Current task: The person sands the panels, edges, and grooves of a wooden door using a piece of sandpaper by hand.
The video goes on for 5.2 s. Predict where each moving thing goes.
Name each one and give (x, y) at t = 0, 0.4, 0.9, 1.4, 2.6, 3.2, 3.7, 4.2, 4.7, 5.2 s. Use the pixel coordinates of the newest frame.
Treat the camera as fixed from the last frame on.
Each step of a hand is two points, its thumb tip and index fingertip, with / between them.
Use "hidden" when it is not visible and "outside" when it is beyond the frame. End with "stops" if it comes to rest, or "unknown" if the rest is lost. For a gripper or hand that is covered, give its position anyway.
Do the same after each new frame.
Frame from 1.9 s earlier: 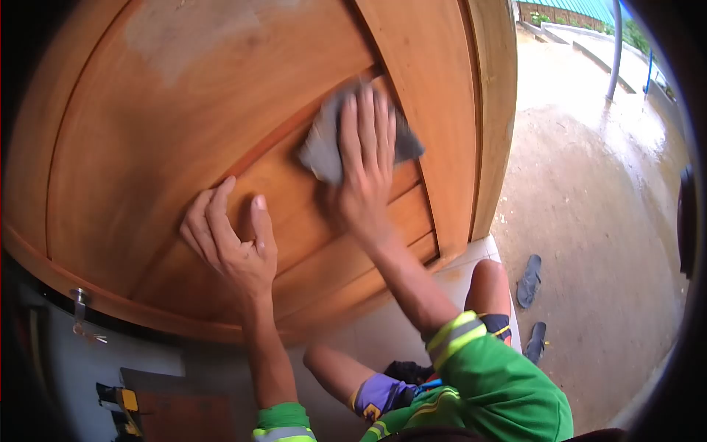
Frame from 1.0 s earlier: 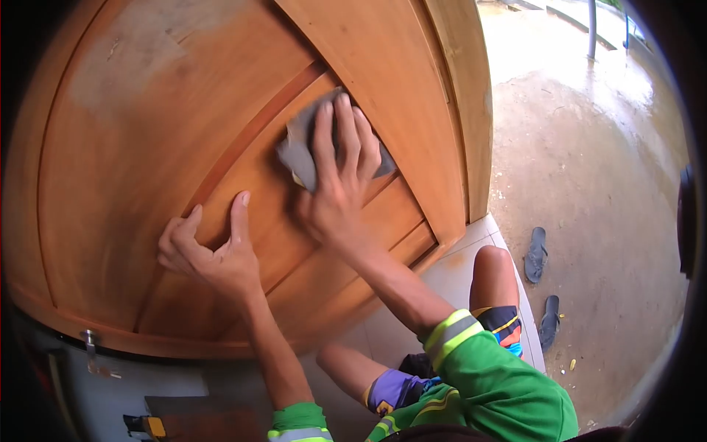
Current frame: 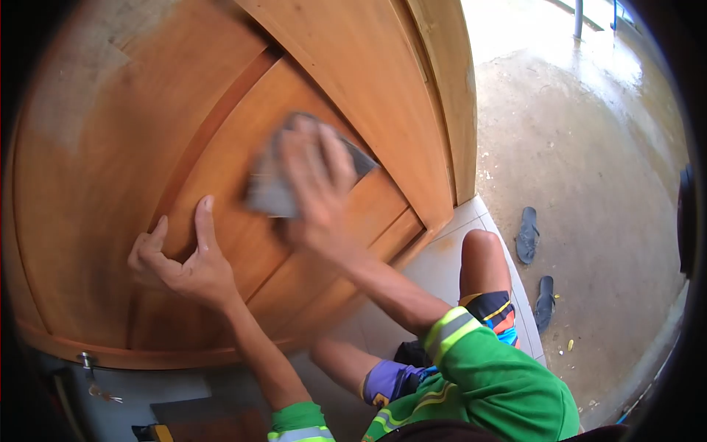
gray sandpaper sheet with yellow backing: (304, 168) (255, 168) (341, 196) (274, 116) (316, 228) (290, 131) (257, 115) (348, 156) (425, 251) (445, 245)
left hand: (202, 200)/(166, 219) (166, 224)/(166, 229) (159, 224)/(166, 225) (160, 226)/(172, 235) (150, 268)/(165, 233) (159, 246)/(167, 227) (159, 238)/(166, 222) (160, 234)/(166, 220) (293, 189)/(256, 151) (217, 237)/(169, 223)
right hand: (289, 193)/(291, 140) (248, 201)/(231, 143) (322, 211)/(316, 174) (269, 143)/(258, 83) (301, 234)/(281, 203) (294, 155)/(271, 97) (286, 147)/(257, 83) (350, 182)/(339, 134) (436, 269)/(419, 241) (445, 253)/(441, 228)

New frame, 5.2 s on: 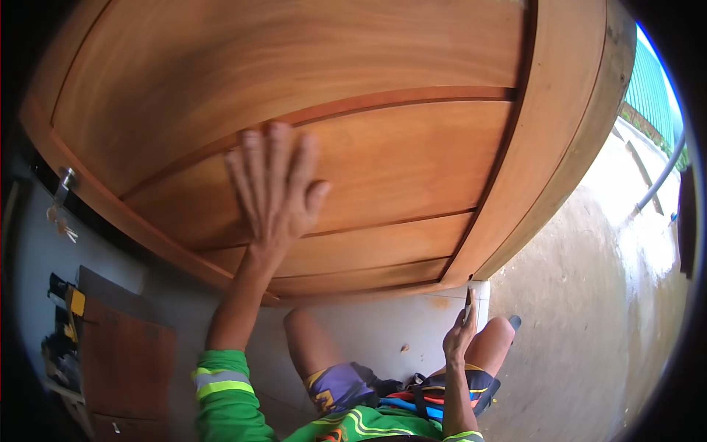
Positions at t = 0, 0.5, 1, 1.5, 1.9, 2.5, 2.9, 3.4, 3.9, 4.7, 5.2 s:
gray sandpaper sheet with yellow backing: (468, 306) (413, 161) (246, 190) (218, 200) (202, 216) (440, 180) (454, 170) (315, 153) (443, 188) (461, 213) (444, 257)
left hand: (329, 181)/(305, 134) (238, 181)/(199, 146) (132, 199)/(146, 177) (121, 215)/(149, 176) (121, 214)/(151, 177) (122, 213)/(149, 180) (126, 212)/(149, 187) (141, 208)/(156, 189) (139, 202)/(154, 186) (132, 220)/(148, 198) (139, 216)/(151, 194)
right hand: (465, 312)/(474, 291) (383, 170)/(423, 114) (240, 213)/(232, 167) (219, 218)/(191, 188) (221, 221)/(193, 191) (400, 185)/(445, 152) (411, 168)/(442, 136) (291, 175)/(303, 116) (421, 188)/(459, 153) (436, 223)/(460, 193) (433, 279)/(448, 252)

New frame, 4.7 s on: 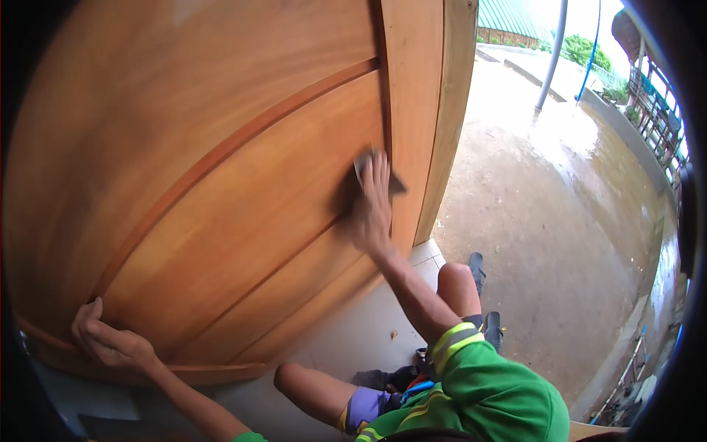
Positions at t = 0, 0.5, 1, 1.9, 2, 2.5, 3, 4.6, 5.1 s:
gray sandpaper sheet with yellow backing: (377, 177) (383, 227) (210, 287) (164, 222) (123, 255) (114, 300) (219, 214) (177, 274) (237, 232)
left hand: (88, 322)/(93, 298) (93, 316)/(95, 292) (212, 322)/(196, 306) (202, 234)/(170, 217) (149, 265)/(131, 253) (126, 280)/(111, 281) (222, 208)/(209, 185) (205, 264)/(185, 264) (264, 227)/(243, 215)
right hand: (359, 197)/(367, 160) (384, 252)/(384, 221) (242, 244)/(214, 219) (251, 137)/(243, 115) (250, 134)/(245, 113) (259, 126)/(248, 102) (277, 133)/(250, 118) (269, 131)/(253, 112) (264, 124)/(254, 112)

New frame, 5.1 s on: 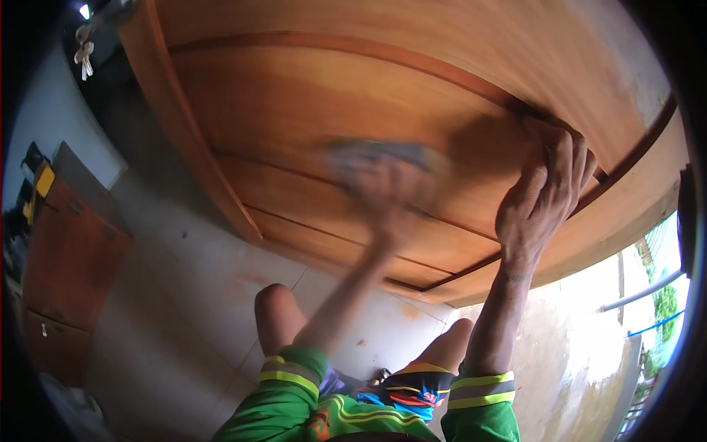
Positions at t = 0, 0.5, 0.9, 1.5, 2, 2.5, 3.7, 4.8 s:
gray sandpaper sheet with yellow backing: (382, 168) (436, 175) (396, 116) hidden hidden (278, 76) (216, 118) (261, 212)
left hand: (406, 188)/(404, 163) (416, 192)/(441, 170) (424, 152)/(430, 111) unknown
right hand: (543, 152)/(536, 128) (537, 169)/(539, 142) (541, 168)/(541, 134) (532, 175)/(542, 145) (533, 172)/(545, 139) (531, 180)/(544, 145) (536, 167)/(539, 135) (286, 242)/(312, 198)

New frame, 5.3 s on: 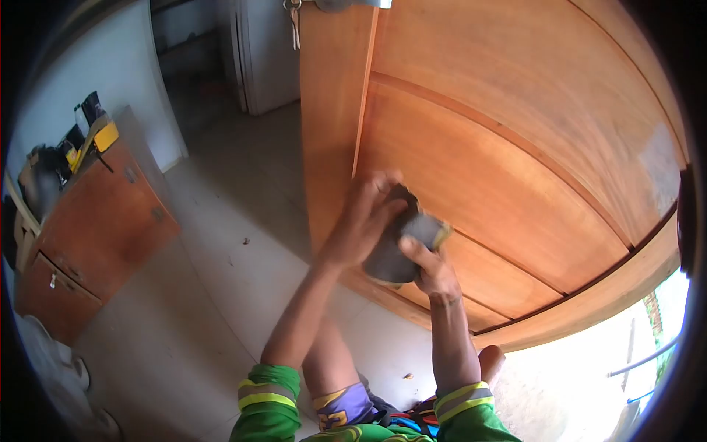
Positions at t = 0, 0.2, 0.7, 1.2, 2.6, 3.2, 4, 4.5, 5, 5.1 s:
gray sandpaper sheet with yellow backing: (404, 243) (405, 181) (356, 142) (363, 114) (347, 149) (340, 209) (461, 272) (554, 241) (608, 267) (497, 188)
wooden panel door: (492, 116) (492, 116) (496, 117) (496, 116) (484, 132) (488, 125) (482, 119) (486, 123) (483, 125) (482, 117)
left hand: (397, 201)/(398, 176) (346, 92)/(278, 62) (342, 87)/(308, 82) (334, 92)/(309, 84) (313, 90)/(278, 77) (328, 100)/(303, 86) (310, 93)/(299, 84) (304, 87)/(280, 75) stops
right hand: (401, 238)/(400, 215) (399, 168)/(420, 152) (352, 156)/(358, 140) (361, 124)/(373, 94) (344, 152)/(349, 138) (338, 201)/(340, 190) (459, 250)/(477, 256) (552, 229)/(572, 245) (603, 267)/(612, 255) (480, 212)/(495, 179)

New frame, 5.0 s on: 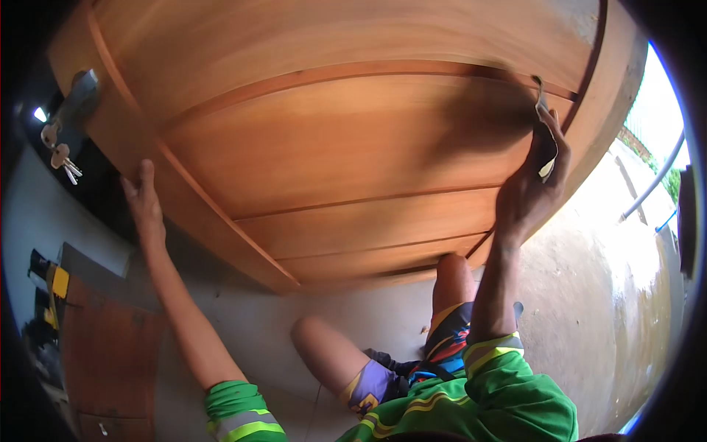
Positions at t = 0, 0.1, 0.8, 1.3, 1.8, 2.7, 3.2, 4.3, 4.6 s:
gray sandpaper sheet with yellow backing: (545, 130) (346, 126) (322, 146) (482, 98) (533, 108) (542, 187) (576, 185) (594, 118) (589, 116)
wooden panel door: (348, 66) (340, 60) (335, 64) (350, 74) (369, 72) (376, 72) (389, 73) (625, 66) (625, 66)
left hand: (143, 158)/(134, 156) (142, 159)/(131, 154) (151, 160)/(146, 157) (151, 171)/(148, 169) (142, 177)/(139, 178) (129, 178)/(129, 180) (127, 171)/(127, 171) unknown
right hand: (538, 134)/(541, 114) (346, 161)/(334, 121) (303, 164)/(270, 127) (439, 136)/(434, 91) (500, 120)/(522, 85) (516, 230)/(523, 206) (607, 198)/(603, 185) (589, 143)/(604, 126) (566, 133)/(602, 109)

